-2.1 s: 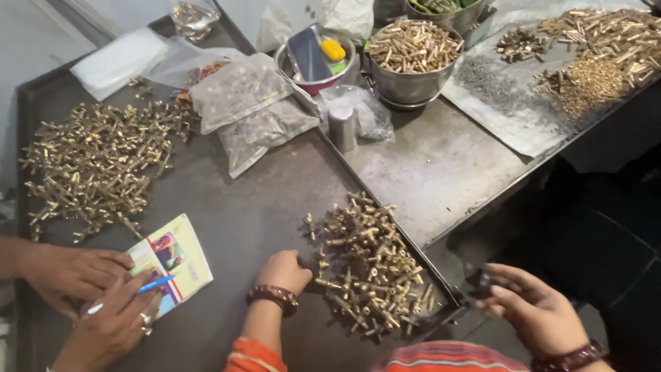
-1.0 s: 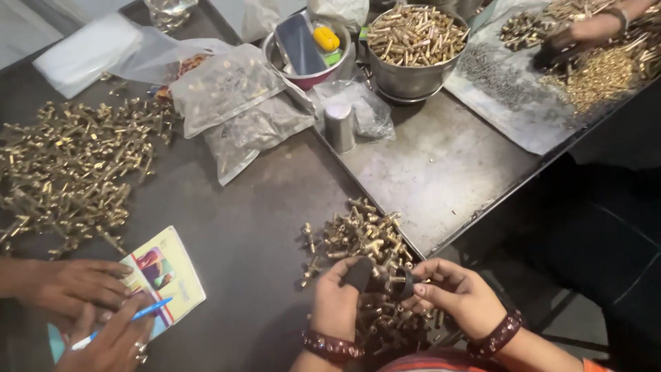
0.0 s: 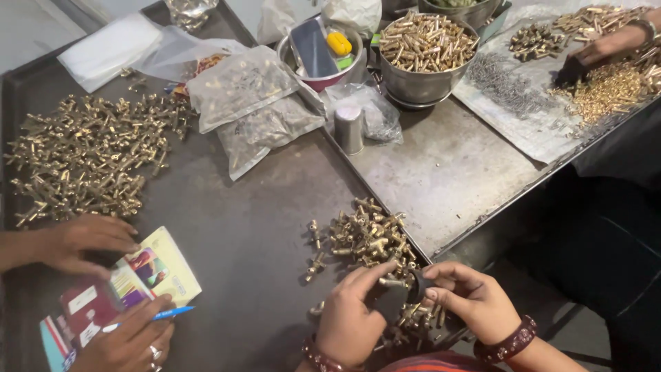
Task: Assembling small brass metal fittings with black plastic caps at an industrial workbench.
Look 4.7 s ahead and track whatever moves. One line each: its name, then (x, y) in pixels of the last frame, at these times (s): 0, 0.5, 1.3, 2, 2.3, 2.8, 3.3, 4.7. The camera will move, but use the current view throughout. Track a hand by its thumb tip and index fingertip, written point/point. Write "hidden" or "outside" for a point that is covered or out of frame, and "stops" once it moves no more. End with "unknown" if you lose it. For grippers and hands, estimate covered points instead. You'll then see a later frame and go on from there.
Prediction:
black round plastic cap tool: (418, 286) (416, 280) (420, 281) (426, 281) (421, 279) (414, 293) (423, 284) (436, 262)
brass cross fitting: (314, 232) (314, 232) (314, 232) (314, 231) (358, 265) (399, 292) (403, 278) hidden
brass cross fitting: (314, 267) (314, 267) (314, 267) (314, 267) (314, 267) (314, 267) (314, 267) (339, 254)
left hand: (382, 297)/(391, 262) (382, 287)/(393, 284) (387, 286)/(394, 260) (302, 244)/(315, 223) (350, 264)/(368, 251) (393, 279)/(399, 273) (383, 287)/(395, 264) (328, 265)/(337, 243)
right hand: (433, 292)/(426, 276) (435, 293)/(434, 279) (438, 288)/(431, 278) (443, 286)/(437, 277) (436, 286)/(430, 275) (432, 301)/(426, 290) (438, 295)/(433, 284) (449, 269)/(444, 261)

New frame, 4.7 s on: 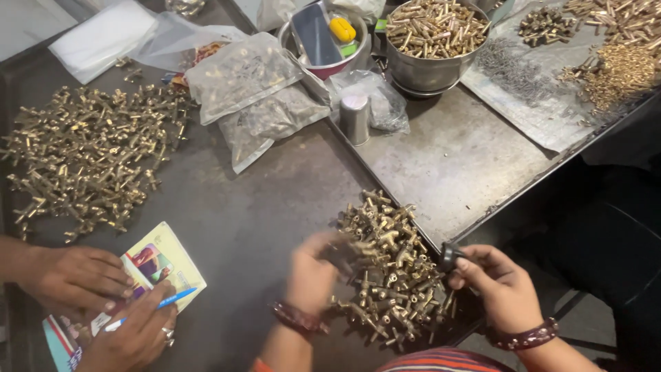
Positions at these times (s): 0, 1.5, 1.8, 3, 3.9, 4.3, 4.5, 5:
black round plastic cap tool: (448, 257) (425, 285) (422, 285) (444, 265) (420, 287) stops
brass cross fitting: (349, 251) (403, 285) (409, 288) (257, 160) hidden hidden hidden hidden
left hand: (338, 262)/(347, 239) (390, 297)/(394, 263) (386, 305)/(397, 282) (257, 220)/(242, 194) (370, 311)/(388, 279) (379, 313)/(395, 285) (391, 301)/(395, 288) (387, 301)/(403, 282)
right hand: (462, 266)/(456, 257) (443, 291)/(435, 276) (438, 293)/(432, 280) (458, 268)/(452, 264) (438, 291)/(430, 278) (439, 299)/(432, 286) stops

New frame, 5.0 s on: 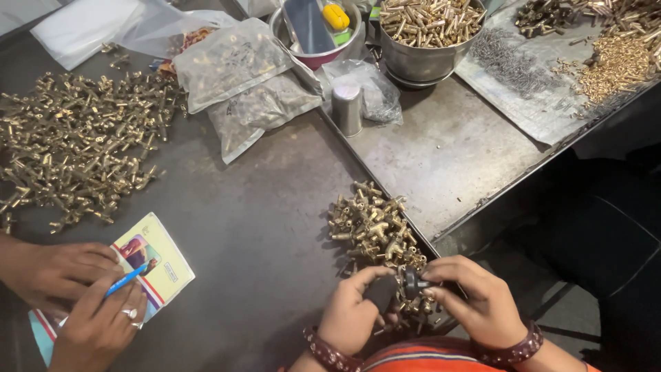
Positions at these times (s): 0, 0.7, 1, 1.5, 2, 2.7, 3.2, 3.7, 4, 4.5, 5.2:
black round plastic cap tool: (412, 283) (431, 270) (427, 279) (424, 276) (417, 285) (415, 290) (427, 277) (425, 282) (428, 274) (422, 278) (423, 281)
brass cross fitting: (399, 283) (277, 201) hidden hidden hidden hidden hidden hidden hidden hidden hidden
brass cross fitting: hidden hidden hidden (370, 256) (400, 285) (401, 290) (382, 277) hidden hidden hidden hidden
brass cross fitting: hidden hidden hidden hidden hidden hidden hidden (329, 217) (347, 231) (399, 280) (409, 283)
left hand: (380, 294)/(396, 275) (265, 239)/(264, 207) (322, 253)/(337, 231) (346, 275)/(355, 248) (378, 302)/(390, 275) (384, 287)/(397, 284) (356, 294)/(375, 267) (331, 241)/(324, 212) (331, 255)/(336, 226) (373, 296)/(388, 271) (384, 300)/(400, 283)
right hand: (432, 295)/(430, 279) (446, 273)/(440, 267) (442, 279)/(436, 273) (440, 281)/(432, 272) (435, 291)/(427, 279) (437, 308)/(436, 291) (440, 281)/(433, 275) (441, 284)/(435, 277) (445, 278)/(439, 270) (438, 282)/(430, 272) (442, 290)/(439, 275)

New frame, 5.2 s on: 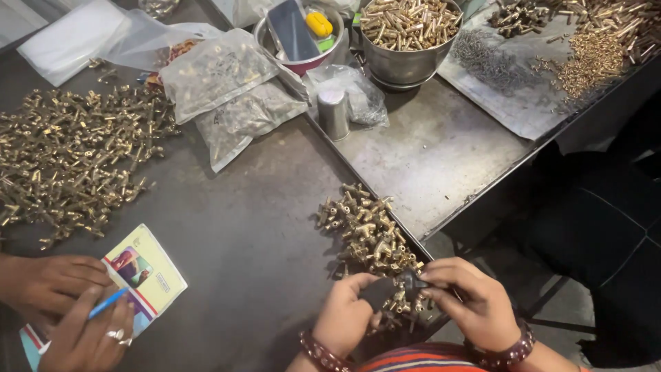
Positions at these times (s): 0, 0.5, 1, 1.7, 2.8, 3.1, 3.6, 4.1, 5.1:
black round plastic cap tool: (411, 284) (413, 283) (440, 266) (421, 277) (416, 287) (410, 289) (423, 272) (427, 260) (417, 274)
brass cross fitting: (399, 286) (401, 283) (273, 187) hidden hidden hidden hidden hidden hidden
brass cross fitting: hidden hidden hidden (338, 230) (402, 287) (397, 289) (368, 270) hidden hidden
brass cross fitting: hidden hidden hidden hidden hidden hidden hidden (335, 207) (393, 272)
left hand: (375, 305)/(390, 286) (380, 299)/(393, 269) (246, 215)/(250, 194) (329, 256)/(332, 227) (386, 297)/(389, 286) (382, 288)/(394, 285) (357, 280)/(362, 259) (326, 216)/(330, 203) (390, 281)/(398, 254)
right hand: (430, 293)/(426, 278) (431, 292)/(427, 278) (455, 271)/(450, 261) (438, 279)/(431, 269) (433, 296)/(428, 285) (429, 303)/(425, 289) (433, 280)/(429, 268) (441, 263)/(437, 258) (434, 278)/(427, 267)

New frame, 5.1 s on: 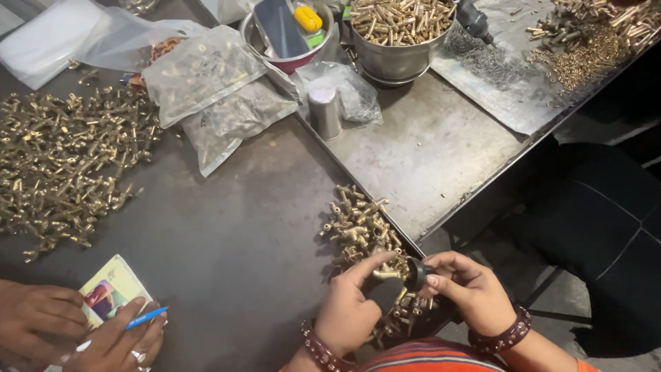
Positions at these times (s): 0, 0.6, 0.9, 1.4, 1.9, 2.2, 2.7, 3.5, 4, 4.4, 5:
black round plastic cap tool: (417, 274) (414, 278) (415, 283) (428, 267) (428, 267) (432, 269) (425, 276) (415, 295) (420, 282) (424, 281) (425, 272)
brass cross fitting: hidden hidden hidden hidden hidden (326, 212) (407, 278) (401, 294) (405, 285) (398, 284) hidden
left hand: (390, 285)/(398, 257) (382, 289)/(395, 282) (379, 283)/(393, 272) (364, 288)/(381, 261) (333, 211)/(332, 201) (319, 218)/(323, 204) (380, 294)/(395, 266) (391, 283)/(402, 293) (376, 304)/(396, 266) (375, 303)/(391, 266) (313, 227)/(310, 213)
right hand: (434, 278)/(427, 266) (433, 287)/(427, 275) (433, 295)/(431, 280) (439, 270)/(432, 262) (445, 271)/(439, 263) (448, 272)/(442, 266) (442, 278)/(435, 270) (438, 307)/(435, 295) (438, 287)/(433, 275) (441, 281)/(433, 271) (443, 277)/(436, 269)

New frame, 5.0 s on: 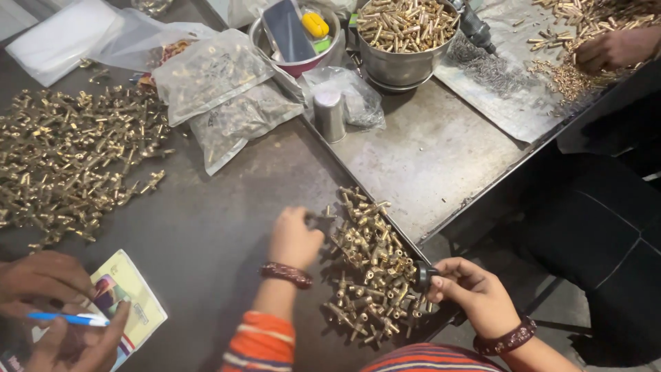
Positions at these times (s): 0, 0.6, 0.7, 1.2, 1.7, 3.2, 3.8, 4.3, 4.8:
black round plastic cap tool: (423, 276) (423, 279) (422, 283) (419, 291) (423, 282) (426, 286) (421, 287) (435, 271) (428, 278)
brass cross fitting: (327, 216) (403, 282) (403, 285) (404, 293) (404, 282) (412, 288) (408, 285) (227, 160) hidden
left hand: (313, 229)/(311, 216) (389, 293)/(394, 276) (391, 295)/(396, 279) (384, 295)/(397, 280) (392, 296)/(401, 277) (396, 294)/(398, 280) (388, 292)/(402, 267) (249, 220)/(244, 187) (334, 254)/(343, 227)
right hand: (441, 280)/(434, 273) (439, 284)/(435, 273) (439, 288)/(434, 277) (436, 294)/(428, 281) (438, 287)/(431, 277) (443, 296)/(441, 283) (440, 294)/(436, 284) (451, 280)/(448, 269) (444, 284)/(440, 273)

